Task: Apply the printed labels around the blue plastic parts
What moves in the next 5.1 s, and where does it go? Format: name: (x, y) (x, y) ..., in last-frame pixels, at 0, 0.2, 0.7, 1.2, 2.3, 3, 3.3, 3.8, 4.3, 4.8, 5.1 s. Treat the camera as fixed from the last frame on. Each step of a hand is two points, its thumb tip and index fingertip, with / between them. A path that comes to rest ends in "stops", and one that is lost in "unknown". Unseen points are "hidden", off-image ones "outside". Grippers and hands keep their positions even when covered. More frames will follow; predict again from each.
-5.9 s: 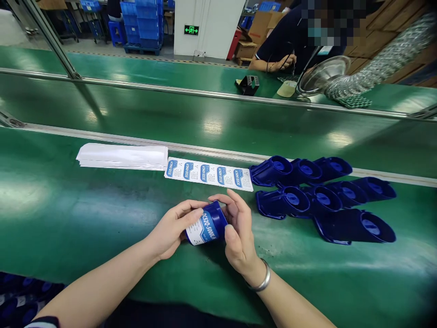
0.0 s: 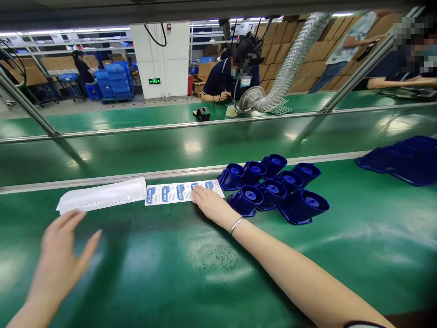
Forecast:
strip of printed labels: (184, 191) (184, 191) (184, 191) (184, 193) (173, 238) (190, 258) (193, 276) (190, 278) (190, 277) (194, 276) (187, 271)
blue and white printed label: (153, 195) (153, 195) (153, 195) (153, 195) (134, 247) hidden hidden hidden hidden hidden hidden
left hand: (104, 230)/(92, 207) (153, 211)/(149, 188) (151, 204)/(145, 185) (141, 201)/(142, 189) (148, 244)/(151, 234) (145, 289)/(156, 282) (152, 315)/(157, 315) (157, 300)/(157, 311) (160, 300)/(154, 310) (159, 278)/(158, 293) (158, 291)/(156, 298)
right hand: (195, 199)/(191, 195) (197, 200)/(192, 200) (189, 203)/(188, 187) (188, 202)/(190, 189) (185, 250)/(182, 235) (214, 265)/(194, 257) (205, 292)/(193, 290) (186, 294)/(189, 303) (184, 291)/(187, 300) (186, 280)/(189, 290) (200, 283)/(205, 293)

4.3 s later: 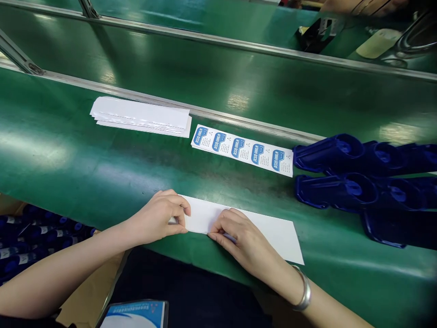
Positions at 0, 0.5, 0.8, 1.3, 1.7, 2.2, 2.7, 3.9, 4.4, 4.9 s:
strip of printed labels: (231, 227) (234, 227) (227, 221) (223, 218) (216, 214) (216, 213) (217, 209) (224, 202) (220, 196) (222, 187)
left hand: (188, 227)/(182, 232) (190, 211)/(185, 221) (188, 221)/(185, 225) (184, 211)/(176, 218) (180, 207)/(170, 215) (178, 208)/(170, 214) (179, 209)/(168, 213) (183, 196)/(170, 200) (180, 189)/(172, 190) (182, 178)/(171, 182)
right hand: (212, 231)/(215, 239) (216, 223)/(217, 231) (233, 233)/(235, 241) (237, 236)/(240, 232) (239, 233)/(250, 243) (240, 238)/(248, 244) (260, 233)/(264, 238) (265, 207)/(272, 215) (268, 207)/(270, 214) (265, 185)/(271, 198)

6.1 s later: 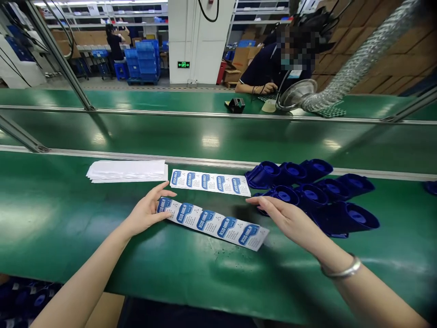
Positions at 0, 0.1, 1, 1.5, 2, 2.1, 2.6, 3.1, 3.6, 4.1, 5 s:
strip of printed labels: (210, 223) (213, 224) (204, 202) (210, 202) (215, 196) stops
blue plastic part: (277, 197) (277, 197) (268, 194) (282, 184) (194, 197) (186, 198) (197, 235) (188, 226) (204, 247) (206, 243) (198, 241)
blue and white printed label: (167, 208) (169, 208) (259, 157) (313, 147) (243, 186) (240, 193) (233, 196) (232, 191) (226, 195) (223, 197) (227, 194)
left hand: (172, 211)/(169, 182) (173, 214)/(168, 183) (172, 208)/(169, 184) (180, 208)/(177, 185) (187, 199)/(193, 185) (182, 200)/(184, 181) (188, 217)/(203, 196) (191, 219)/(204, 204) (210, 257)/(212, 211) (206, 245)/(214, 212) (213, 261)/(204, 202)
right hand: (259, 198)/(246, 201) (247, 200)/(239, 194) (260, 184)/(268, 165) (278, 187)/(327, 156) (233, 223)/(250, 188) (246, 205)/(247, 195) (240, 195)/(241, 195) (235, 193)/(237, 187) (235, 202)/(228, 199) (233, 204)/(225, 202) (237, 200)/(233, 198)

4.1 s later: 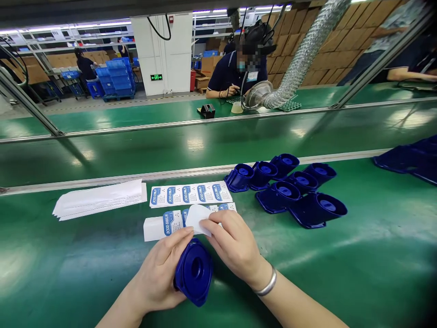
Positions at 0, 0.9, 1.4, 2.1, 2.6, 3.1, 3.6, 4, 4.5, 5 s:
blue plastic part: (193, 272) (182, 273) (194, 280) (196, 277) (198, 283) (200, 286) (177, 254) (174, 246) (175, 238) (177, 238)
blue and white printed label: (199, 219) (202, 215) (202, 215) (201, 219) (205, 216) (205, 215) (214, 203) (212, 229) (201, 239) (202, 247)
left hand: (190, 277)/(191, 238) (195, 302)/(180, 228) (203, 302)/(192, 238) (200, 293)/(194, 241) (200, 297)/(198, 252) (200, 300)/(197, 246) (184, 267)/(176, 220) (168, 238)/(173, 222) (172, 233)/(169, 213) (178, 241)/(168, 211)
right hand: (210, 225)/(201, 225) (213, 219)/(208, 219) (216, 221)/(205, 220) (217, 224)/(204, 225) (219, 219)/(207, 219) (220, 221)/(208, 219) (217, 207)/(221, 194) (209, 227)/(209, 223) (197, 241)/(196, 234) (193, 248)/(200, 244)

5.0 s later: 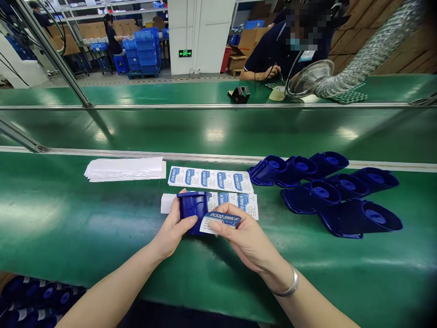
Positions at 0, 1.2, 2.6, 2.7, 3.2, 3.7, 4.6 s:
blue and white printed label: (220, 223) (217, 223) (217, 221) (217, 221) (217, 221) (217, 220) (209, 222)
left hand: (195, 214)/(186, 187) (195, 212)/(187, 187) (205, 224)/(186, 186) (205, 224)/(186, 186) (204, 225)/(185, 186) (206, 225)/(186, 186) (197, 209)/(185, 188)
right hand: (212, 222)/(217, 221) (209, 222)/(214, 218) (210, 222)/(215, 215) (210, 222)/(215, 214) (210, 222)/(214, 213) (210, 221)/(214, 213) (205, 223)/(206, 215)

